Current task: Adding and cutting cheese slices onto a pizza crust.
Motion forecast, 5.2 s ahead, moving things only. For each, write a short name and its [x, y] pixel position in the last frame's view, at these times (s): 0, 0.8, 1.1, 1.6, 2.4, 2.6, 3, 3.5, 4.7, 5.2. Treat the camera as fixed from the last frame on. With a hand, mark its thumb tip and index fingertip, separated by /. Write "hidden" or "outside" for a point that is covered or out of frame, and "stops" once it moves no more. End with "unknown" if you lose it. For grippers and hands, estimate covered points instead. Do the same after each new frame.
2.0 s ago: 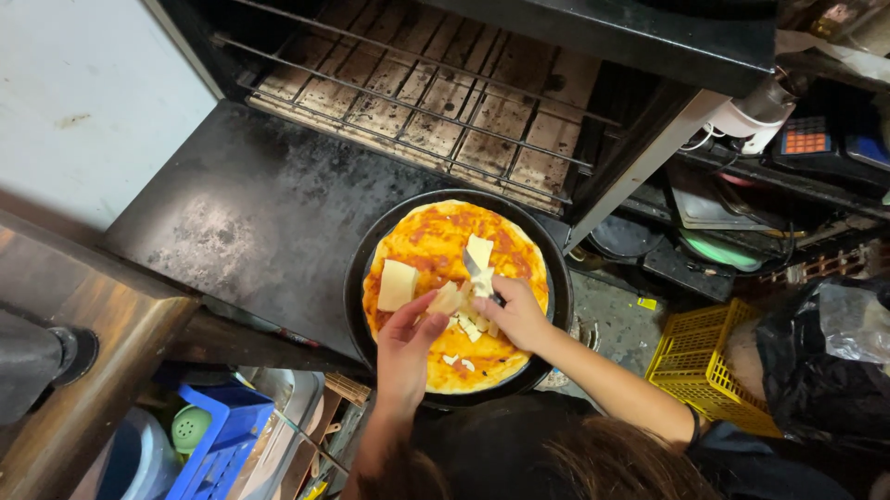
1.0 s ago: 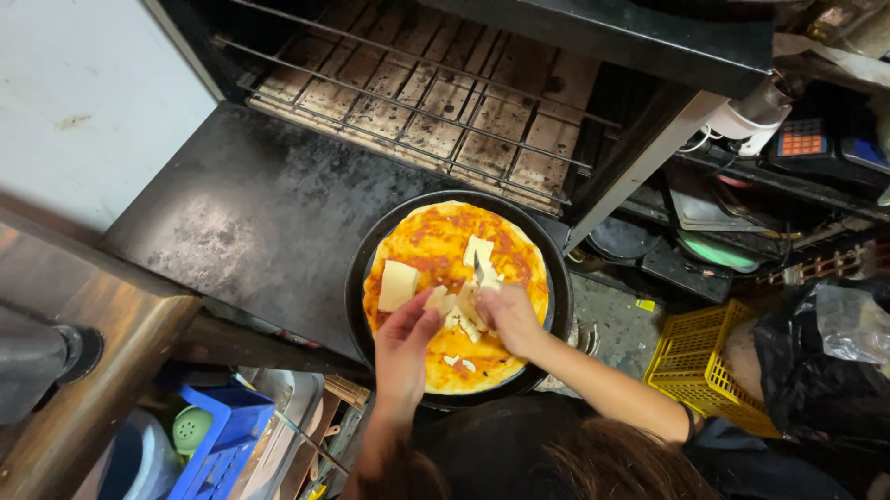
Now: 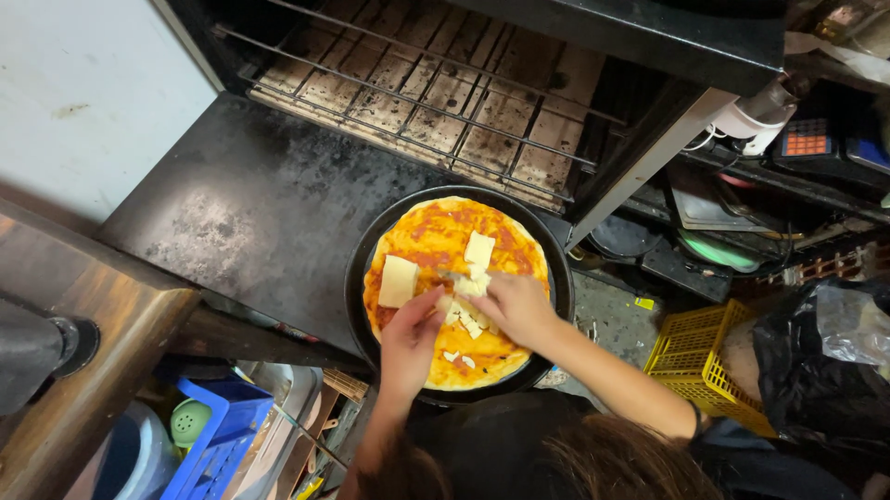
small knife with black handle: [463, 279] [486, 287] [510, 268] [499, 269] [494, 276] [482, 285] [483, 268] [477, 275] [470, 286] [479, 284]
left hand: [444, 317]/[439, 289] [443, 238]/[447, 217] [474, 276]/[469, 246] [468, 312]/[462, 297] [470, 313]/[465, 302] [467, 317]/[458, 301] [454, 315]/[446, 298] [454, 313]/[445, 297] [463, 315]/[462, 296] [495, 256]/[466, 232]
right hand: [473, 295]/[494, 302] [477, 306]/[490, 292] [498, 312]/[505, 263] [516, 278]/[505, 271] [485, 308]/[499, 299] [473, 303]/[484, 316] [481, 283]/[492, 310] [470, 296]/[487, 311] [468, 308]/[495, 309] [490, 305]/[492, 284]

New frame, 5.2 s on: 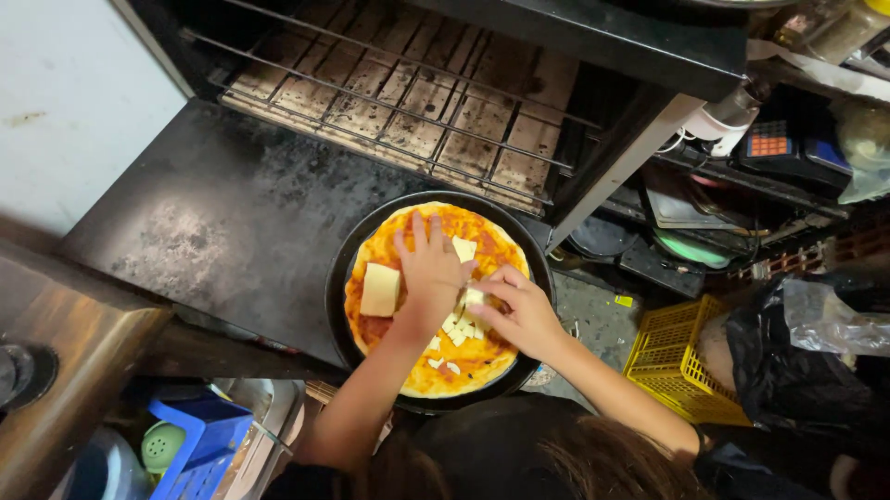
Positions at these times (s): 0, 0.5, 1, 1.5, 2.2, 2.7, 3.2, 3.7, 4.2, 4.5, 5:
small knife with black handle: [458, 292] [466, 289] [467, 284] [452, 301] [452, 311] [463, 279] [444, 284] [440, 295] [447, 274] [449, 271] [440, 282]
cheese slice: [464, 250] [447, 253] [448, 302] [454, 314] [438, 319] [439, 300] [445, 303] [449, 302] [451, 294] [437, 291] [447, 294]
left hand: [475, 261]/[445, 238] [454, 260]/[443, 242] [448, 309]/[440, 300] [458, 321]/[448, 286] [440, 299]/[433, 288] [436, 301]/[426, 290] [437, 305]/[437, 294] [447, 307]/[443, 285] [433, 297]/[432, 281] [405, 290]/[408, 273] [430, 296]/[436, 283]
right hand: [470, 312]/[472, 291] [478, 303]/[480, 305] [446, 330]/[466, 309] [454, 320]/[464, 335] [442, 329]/[461, 338] [461, 301]/[472, 330] [439, 324]/[450, 327] [444, 313]/[468, 343] [454, 300]/[466, 329] [452, 299]/[460, 315] [444, 308]/[474, 313]

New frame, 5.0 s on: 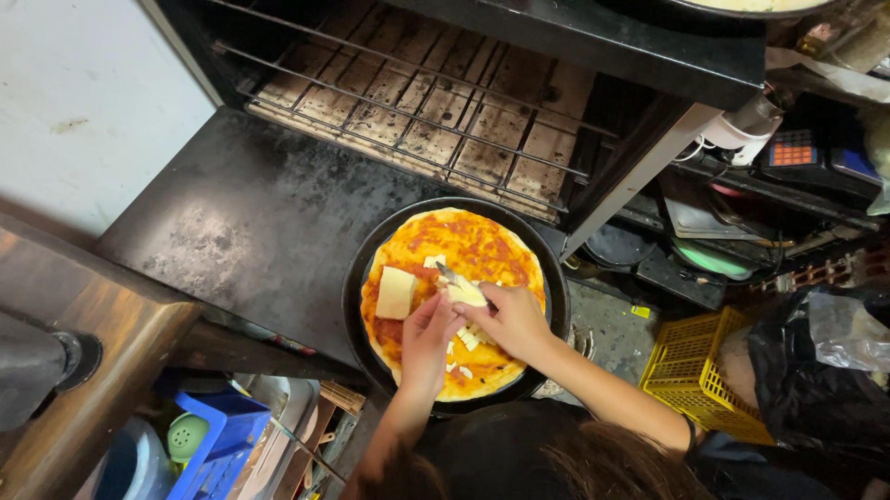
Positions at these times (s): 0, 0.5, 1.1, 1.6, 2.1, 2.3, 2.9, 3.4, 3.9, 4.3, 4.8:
small knife with black handle: [459, 283] [471, 274] [485, 263] [464, 307] [461, 298] [463, 297] [467, 290] [465, 295] [458, 293] [449, 300] [460, 293]
cheese slice: [466, 293] [455, 293] [456, 305] [471, 322] [470, 309] [465, 308] [462, 306] [461, 305] [459, 306] [453, 310] [421, 308]
left hand: [449, 297]/[454, 285] [461, 306]/[450, 286] [459, 317]/[443, 294] [472, 340]/[470, 320] [455, 319]/[451, 310] [453, 318]/[446, 308] [460, 321]/[452, 297] [464, 314]/[455, 303] [461, 321]/[450, 302] [458, 323]/[446, 309] [423, 323]/[417, 302]
right hand: [462, 309]/[491, 314] [461, 329]/[475, 281] [499, 282]/[490, 296] [471, 341]/[483, 338] [472, 312]/[485, 318] [475, 306]/[493, 320] [467, 312]/[482, 322] [471, 308]/[488, 325] [451, 324]/[475, 328] [453, 318]/[476, 336] [470, 308]/[490, 277]

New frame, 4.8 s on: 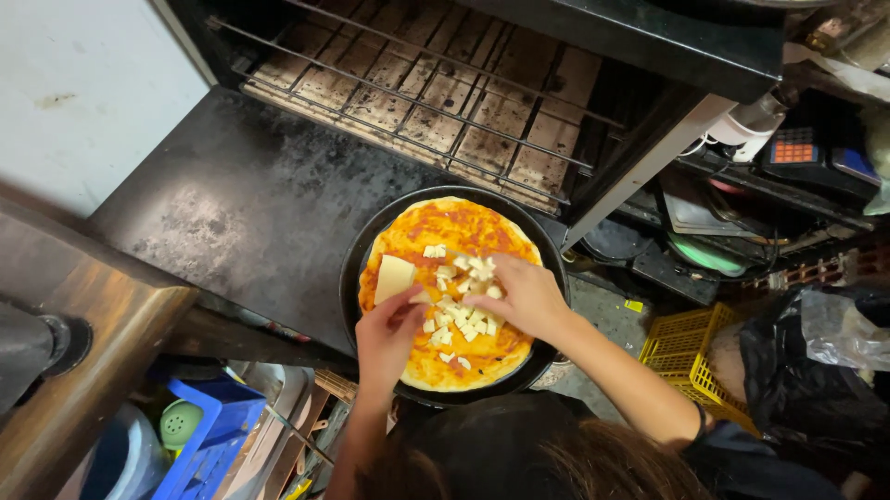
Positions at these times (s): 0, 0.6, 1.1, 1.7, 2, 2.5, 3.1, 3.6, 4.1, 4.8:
small knife with black handle: [461, 282] [473, 274] [458, 297] [451, 305] [443, 306] [465, 276] [461, 284] [498, 255] [488, 261] [479, 267]
thick block of cheese: [394, 278] [394, 278] [394, 278] [394, 278] [394, 278] [394, 278] [394, 278] [394, 278] [403, 276] [426, 292]
cheese slice: [420, 296] [432, 294] [462, 311] [465, 308] [466, 310] hidden hidden hidden hidden hidden
left hand: [422, 311]/[416, 290] [426, 303]/[429, 292] [453, 318]/[453, 311] [456, 318]/[453, 309] [460, 319]/[447, 316] [455, 301]/[450, 294] [465, 304]/[460, 297] [461, 315]/[453, 295] [415, 301]/[387, 254] [417, 303]/[424, 274]
right hand: [470, 297]/[491, 266] [473, 304]/[486, 280] [453, 341]/[479, 316] [457, 315]/[481, 316] [463, 313]/[467, 310] [475, 289]/[464, 273] [475, 297]/[490, 316] [493, 287]/[511, 283] [493, 294]/[490, 258] [489, 291]/[483, 274]

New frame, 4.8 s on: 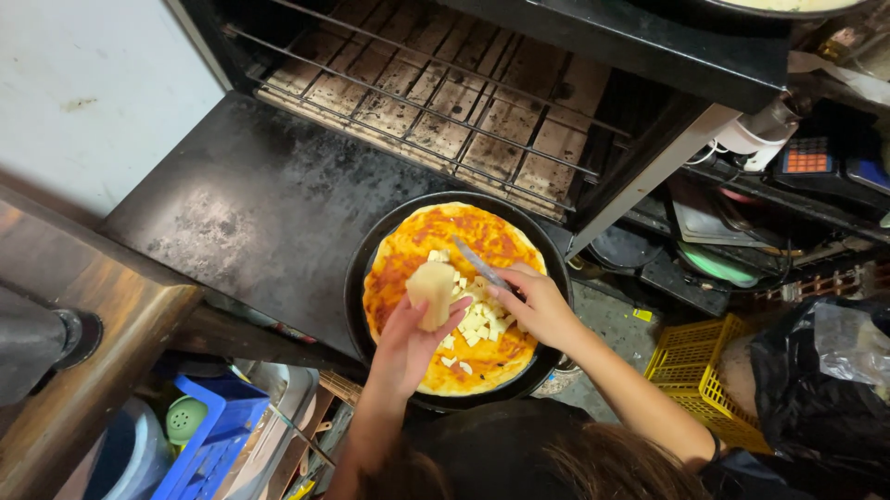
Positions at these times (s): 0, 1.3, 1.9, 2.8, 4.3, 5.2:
small knife with black handle: [484, 269] [467, 312] [468, 314] [451, 312] [460, 297] [463, 301]
thick block of cheese: [431, 293] [463, 332] [460, 328] [462, 321] [460, 323] [449, 310]
left hand: [422, 304]/[429, 276] [491, 361]/[472, 299] [480, 349]/[460, 304] [479, 329]/[456, 304] [470, 344]/[450, 288] [473, 318]/[449, 283]
right hand: [493, 293]/[488, 276] [469, 358]/[493, 346] [469, 361]/[491, 347] [469, 346]/[488, 363] [465, 354]/[485, 344] [468, 324]/[494, 350]

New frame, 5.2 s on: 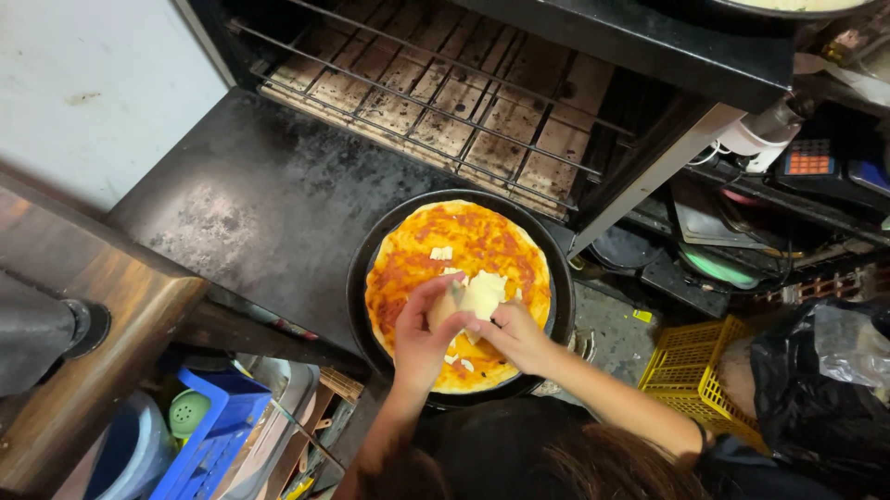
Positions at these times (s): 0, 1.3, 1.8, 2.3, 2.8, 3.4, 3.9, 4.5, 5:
small knife with black handle: [466, 299] [457, 300] [452, 304] [473, 280] [461, 285] [451, 300] [445, 320] [461, 293] [448, 303]
thick block of cheese: [452, 307] [458, 321] [450, 309] [409, 303] [459, 323] [461, 317] [456, 315] [448, 318] [455, 322]
left hand: [476, 315]/[451, 280] [483, 342]/[458, 296] [472, 326]/[449, 288] [445, 315]/[404, 269] [468, 356]/[433, 274] [474, 344]/[440, 287] [473, 334]/[438, 282] [466, 346]/[418, 273] [472, 349]/[438, 288]
right hand: [470, 321]/[497, 347] [467, 349]/[481, 354] [462, 326]/[486, 352] [481, 307]/[493, 330] [453, 369]/[471, 336] [466, 350]/[484, 349] [459, 340]/[488, 357] [454, 374]/[469, 326] [450, 361]/[465, 350]

